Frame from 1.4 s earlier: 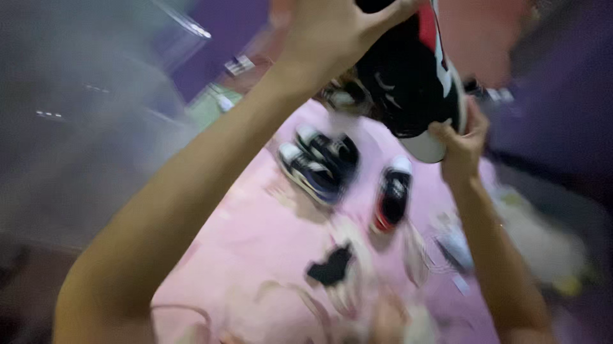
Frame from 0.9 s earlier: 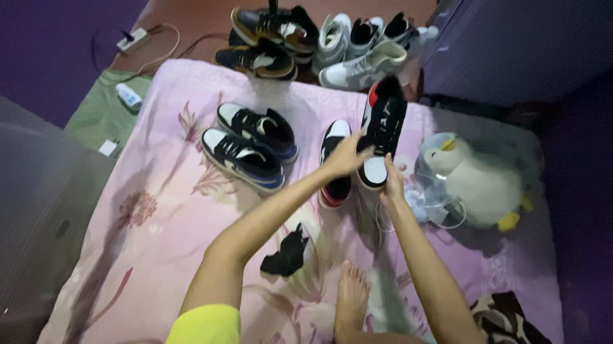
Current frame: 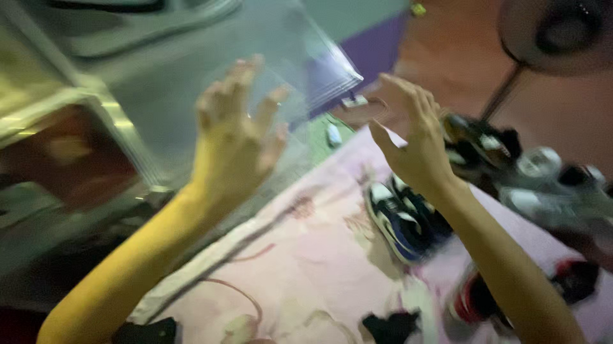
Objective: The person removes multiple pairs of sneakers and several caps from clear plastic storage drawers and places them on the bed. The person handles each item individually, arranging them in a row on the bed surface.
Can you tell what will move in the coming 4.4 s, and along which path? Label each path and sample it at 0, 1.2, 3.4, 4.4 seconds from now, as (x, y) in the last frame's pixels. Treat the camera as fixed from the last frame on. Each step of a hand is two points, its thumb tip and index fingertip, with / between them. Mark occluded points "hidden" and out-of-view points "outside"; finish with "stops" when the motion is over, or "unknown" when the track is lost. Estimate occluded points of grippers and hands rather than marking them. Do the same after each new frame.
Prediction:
grey and white low-top sneaker: (144, 24) (282, 75) (332, 213) (332, 213)
grey and white low-top sneaker: hidden (167, 37) hidden outside
left hand: (285, 130)/(283, 87) (223, 85)/(205, 50) (197, 100)/(168, 75) (258, 40)/(244, 15)
right hand: (370, 125)/(385, 78) (334, 127)/(316, 80) unknown

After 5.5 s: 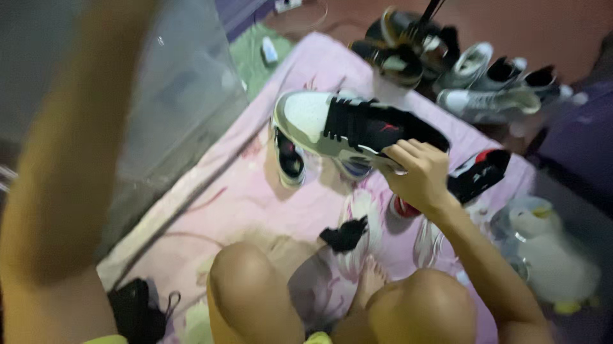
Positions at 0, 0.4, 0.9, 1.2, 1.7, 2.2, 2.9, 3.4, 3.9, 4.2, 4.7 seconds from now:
grey and white low-top sneaker: (359, 129) (318, 209) (313, 209) (302, 206) stops
black sock: (345, 234) (345, 234) (345, 234) (336, 237) (329, 200) (254, 192) (215, 231) stops
clear plastic box door: (94, 67) (94, 67) (94, 67) (94, 67) (94, 67) (94, 67) outside (26, 20) outside stops
left hand: (292, 24)/(298, 2) (294, 188)/(296, 182) (329, 191)/(331, 180) (307, 189)/(312, 172) (246, 203)/(251, 183) (146, 174)/(100, 151) outside outside outside outside outside
right hand: (377, 163)/(386, 159) (336, 224)/(335, 217) (358, 223)/(358, 210) (339, 247)/(342, 230) (333, 202)/(328, 187) (251, 191)/(250, 181) (121, 60)/(103, 24) outside outside outside outside

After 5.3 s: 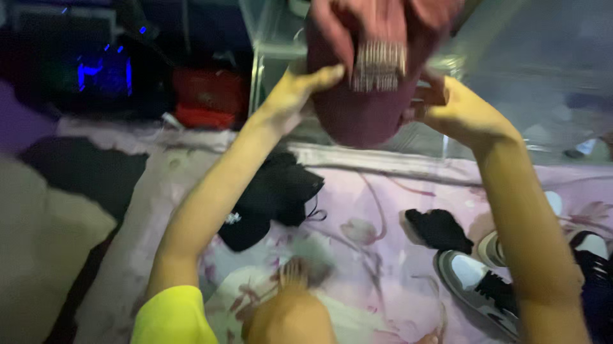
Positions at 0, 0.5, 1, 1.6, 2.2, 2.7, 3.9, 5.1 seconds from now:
maroon baseball cap: (374, 67) (269, 209) (244, 237) stops
black and white mid-top sneaker: outside outside outside outside (338, 102) (340, 251) (368, 228) (368, 228)
left hand: (335, 78)/(342, 61) (247, 199)/(240, 195) (321, 82)/(298, 30) outside (332, 141)/(295, 127) (332, 272)/(319, 254) (332, 3)/outside (244, 221)/(236, 201)
right hand: (409, 113)/(396, 79) (339, 153)/(324, 113) (370, 86)/(363, 73) (409, 65)/(411, 48) (422, 132)/(415, 100) (436, 150)/(420, 129) (451, 91)/(442, 79) (245, 137)/(223, 114)

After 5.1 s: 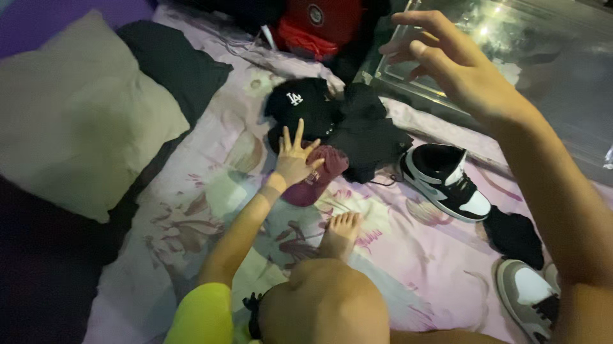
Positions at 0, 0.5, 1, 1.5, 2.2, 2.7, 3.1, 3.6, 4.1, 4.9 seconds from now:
black and white mid-top sneaker: hidden hidden outside outside (501, 23) (393, 191) (393, 239) (373, 238) stops
black notebook: outside outside outside outside outside hidden hidden hidden (595, 25) outside
left hand: (320, 159)/(318, 140) (479, 69)/(517, 9) outside outside (473, 76)/(501, 71) (361, 223)/(397, 169) (379, 251)/(414, 225) (437, 218)/(459, 192) (591, 5)/(572, 2) outside
right hand: (417, 52)/(397, 27) (540, 65)/(569, 26) outside (604, 68)/outside (501, 105)/outside (392, 237)/(427, 191) (417, 278)/(437, 250) (471, 265)/(503, 241) unknown

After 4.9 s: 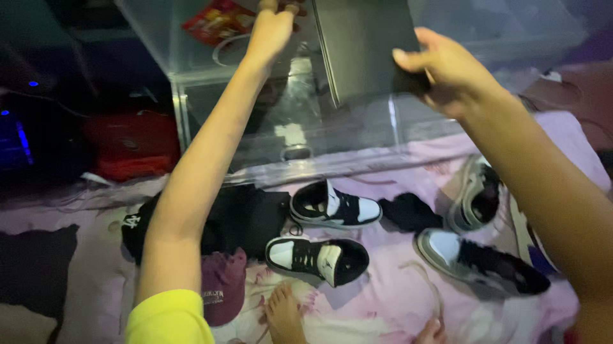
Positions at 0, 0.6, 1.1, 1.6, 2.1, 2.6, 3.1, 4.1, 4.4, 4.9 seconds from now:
black notebook: (369, 48) (439, 247) (397, 259) stops
crumpled white paper scraps: hidden hidden hidden hidden hidden (315, 17) (483, 96) (438, 195) (430, 193) (452, 177)
left hand: outside (418, 240)/(426, 216) (407, 198)/(426, 179) (332, 39)/(305, 28) (336, 47)/(322, 27) outside/(305, 13) (477, 95)/(491, 68) (353, 242)/(353, 240) (344, 239)/(340, 240) (423, 208)/(418, 204)
right hand: (397, 57)/(396, 43) (454, 263)/(448, 252) (459, 231)/(476, 202) (422, 148)/(434, 100) (401, 147)/(407, 109) (411, 138)/(409, 112) (490, 89)/(436, 91) (433, 198)/(434, 205) (424, 197)/(425, 203) (448, 184)/(440, 179)

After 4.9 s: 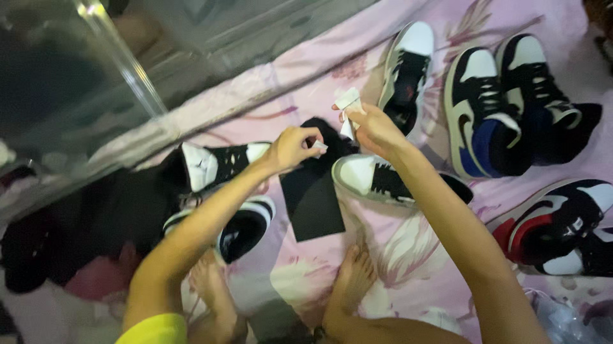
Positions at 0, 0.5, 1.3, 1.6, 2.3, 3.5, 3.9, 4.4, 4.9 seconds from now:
small white packet: (319, 147) (312, 131) (271, 218) (271, 218) (271, 218) (271, 218) (271, 218) hidden hidden
red packet with white cable: hidden hidden hidden hidden outside outside outside (304, 212) (249, 243)
clear plastic box door: (57, 96) (57, 96) (57, 96) (57, 96) (57, 96) (57, 96) (57, 96) (57, 96) outside
left hand: (322, 151)/(318, 147) (318, 126)/(314, 126) (90, 250)/(66, 241) outside outside outside (81, 121)/outside (296, 182)/(266, 147) (3, 188)/outside
right hand: (349, 113)/(339, 109) outside (239, 104)/(225, 80) outside outside outside (100, 69)/(102, 73) (334, 187)/(338, 178) (223, 177)/(211, 158)

